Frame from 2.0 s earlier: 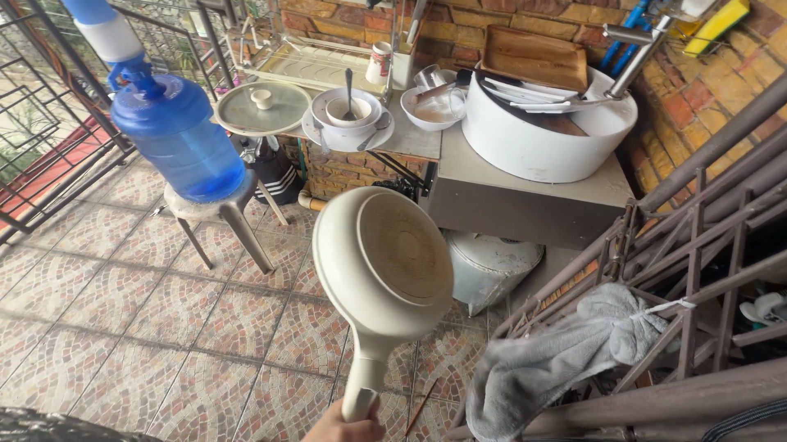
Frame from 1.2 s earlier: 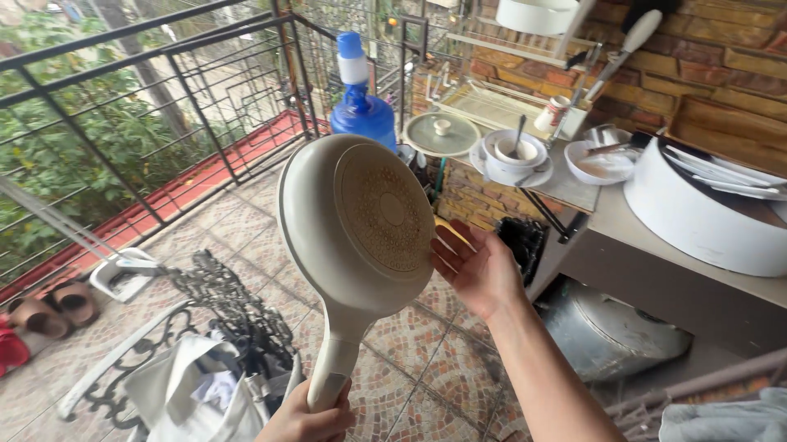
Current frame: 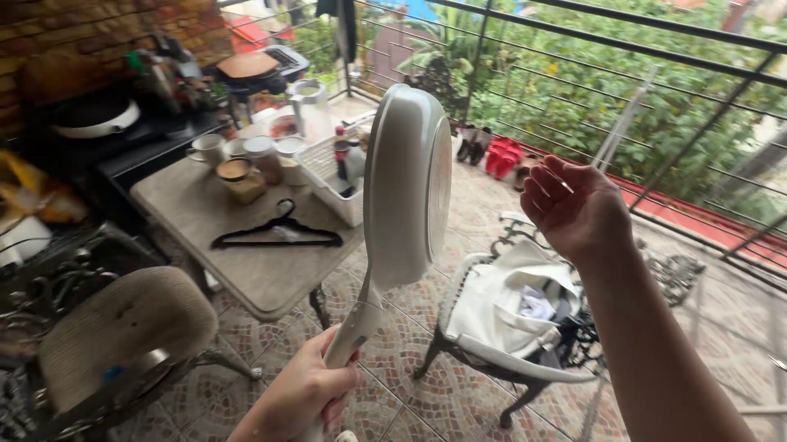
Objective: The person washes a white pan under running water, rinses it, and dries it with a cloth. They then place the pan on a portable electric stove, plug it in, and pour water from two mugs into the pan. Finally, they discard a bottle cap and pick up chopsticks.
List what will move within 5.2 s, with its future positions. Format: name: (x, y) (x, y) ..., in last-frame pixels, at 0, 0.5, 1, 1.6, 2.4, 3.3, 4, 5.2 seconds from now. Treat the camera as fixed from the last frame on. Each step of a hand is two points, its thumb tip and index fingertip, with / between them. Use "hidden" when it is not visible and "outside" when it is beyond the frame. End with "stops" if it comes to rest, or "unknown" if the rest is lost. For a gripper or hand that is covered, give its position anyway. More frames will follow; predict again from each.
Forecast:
white frying pan: (406, 196) (97, 173) outside outside (37, 11) outside outside (98, 32)
left hand: (362, 379)/(357, 357) (176, 348)/(178, 339) (93, 226)/(71, 222) (82, 166)/(62, 159) (81, 78)/(110, 101) outside/(145, 19) (121, 4)/(142, 21) (157, 106)/(163, 116)
right hand: (569, 166)/(552, 161) (325, 150)/(316, 153) (162, 121)/(155, 131) (60, 136)/(70, 144) (87, 51)/(93, 53) (143, 17)/(153, 22) (145, 23)/(149, 29) (124, 79)/(130, 81)

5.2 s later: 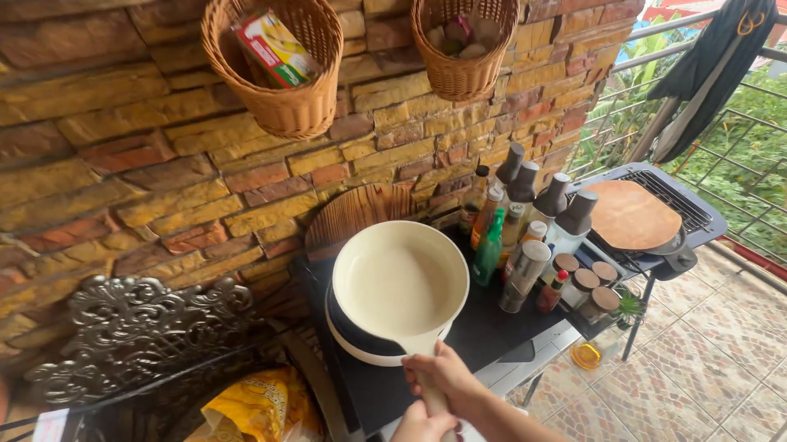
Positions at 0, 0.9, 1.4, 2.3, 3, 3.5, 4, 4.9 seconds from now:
white frying pan: (401, 289) (406, 313) (415, 304) (408, 311) (366, 320) outside stops
left hand: (451, 415)/(442, 407) (379, 432)/(371, 400) (335, 389)/(339, 357) (313, 395)/(316, 362) (267, 403)/(254, 380) outside outside outside
right hand: (404, 360)/(408, 353) (388, 358)/(380, 358) (381, 348)/(375, 353) (371, 357)/(364, 359) (443, 365)/(443, 390) (442, 378)/(443, 370) (362, 338)/(354, 347) outside

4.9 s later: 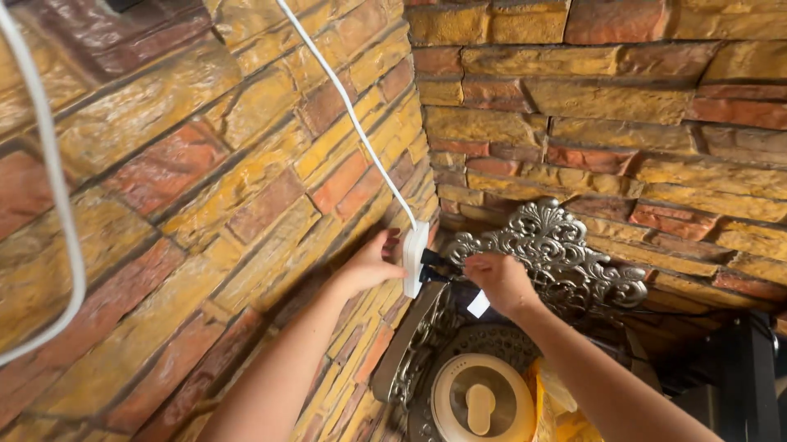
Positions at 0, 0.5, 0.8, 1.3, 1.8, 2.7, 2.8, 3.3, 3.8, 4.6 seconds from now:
white power strip: (414, 259) (406, 263) (414, 265) (422, 279) (422, 286) (451, 253) (450, 252) (443, 263) (443, 269) (441, 271)
black plug with white tag: (433, 259) (422, 268) (429, 271) (442, 276) (442, 291) (475, 237) (475, 238) (470, 254) (469, 256) (469, 264)
left hand: (406, 275)/(399, 231) (399, 284)/(409, 245) (405, 286)/(416, 248) (424, 297)/(427, 261) (423, 311)/(429, 270) (463, 245)/(459, 238) (464, 243)/(459, 234) (456, 258)/(456, 249) (455, 265)/(453, 257) (455, 270)/(452, 264)
right hand: (469, 272)/(468, 262) (444, 281)/(444, 283) (451, 283)/(448, 287) (464, 281)/(462, 289) (463, 303)/(461, 308) (493, 245)/(490, 256) (492, 247)/(490, 258) (491, 263)/(488, 272) (488, 266)/(487, 279) (494, 275)/(495, 286)

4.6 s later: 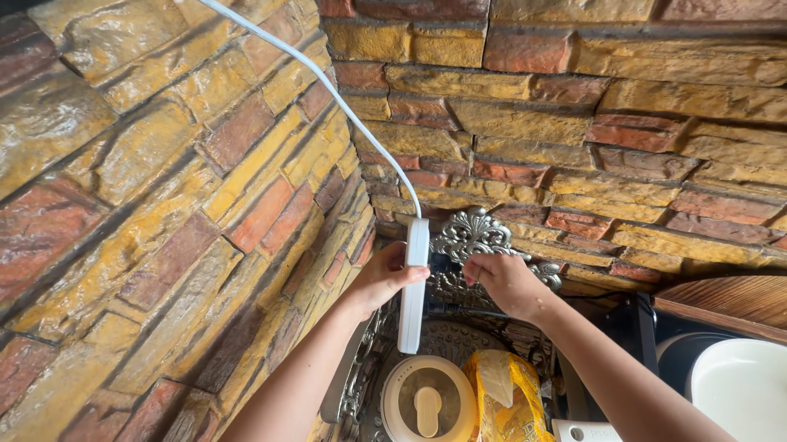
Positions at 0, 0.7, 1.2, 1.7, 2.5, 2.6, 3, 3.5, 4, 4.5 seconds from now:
white power strip: (413, 285) (387, 278) (370, 293) (353, 281) (345, 284) (343, 285) (343, 286) (343, 276) (343, 253) (381, 232)
black plug with white tag: (443, 264) (440, 323) hidden hidden hidden hidden hidden hidden hidden hidden
black plug with cord: (433, 307) (433, 307) (433, 307) (367, 294) (366, 287) (367, 285) (372, 283) (378, 274) (379, 258) (394, 245)
left hand: (428, 275)/(422, 263) (398, 281)/(391, 250) (380, 309)/(371, 268) (353, 278)/(347, 259) (345, 274)/(343, 261) (346, 270)/(342, 255) (345, 277)/(345, 239) (348, 273)/(347, 234) (341, 257)/(335, 226) (418, 256)/(372, 241)
right hand: (469, 270)/(471, 281) (456, 324)/(458, 333) (424, 351)/(419, 345) (381, 289)/(381, 269) (364, 273)/(366, 265) (364, 271)/(366, 262) (356, 277)/(364, 260) (357, 272)/(366, 259) (390, 279)/(399, 262) outside/(719, 433)

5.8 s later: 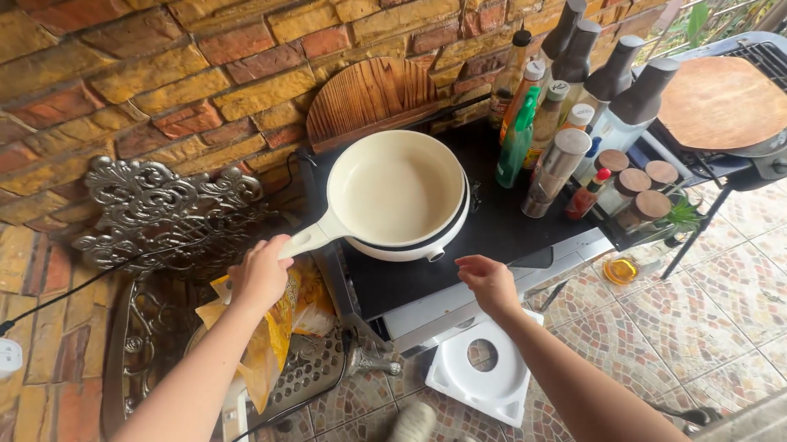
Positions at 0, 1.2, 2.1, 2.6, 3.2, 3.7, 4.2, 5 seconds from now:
left hand: (287, 261)/(288, 240) (303, 255)/(298, 236) (304, 251)/(300, 232) (304, 253)/(301, 235) (305, 256)/(302, 239) (306, 258)/(302, 241) (308, 258)/(304, 241) (312, 250)/(309, 231)
right hand: (460, 273)/(458, 262) (450, 260)/(454, 257) (448, 259)/(451, 257) stops

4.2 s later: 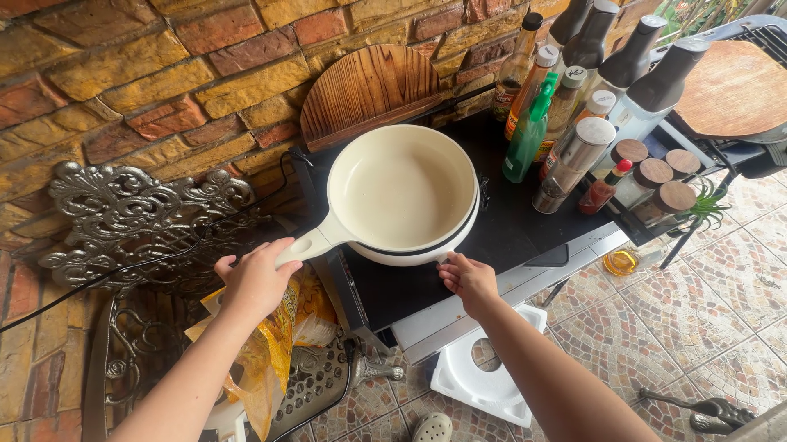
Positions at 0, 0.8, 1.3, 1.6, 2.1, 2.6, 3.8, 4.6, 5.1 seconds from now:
white frying pan: (398, 190) (401, 187) (391, 182) (392, 184) (392, 185) (391, 187) (362, 232) stops
electric stove knob: (445, 258) (443, 255) (434, 252) (434, 252) (434, 253) (433, 256) (414, 302) stops
left hand: (296, 263)/(290, 243) (300, 254)/(294, 232) (279, 261)/(273, 234) (281, 259)/(276, 234) (282, 260)/(277, 235) (281, 262)/(276, 236) (298, 284)/(279, 249) (591, 400)/(597, 381) outside
right hand: (452, 254)/(447, 260) (447, 255)/(449, 258) (438, 253)/(446, 253) (438, 253)/(445, 254) (437, 254)/(446, 255) (437, 254)/(443, 258) (469, 294)/(464, 289) outside/(666, 430) outside

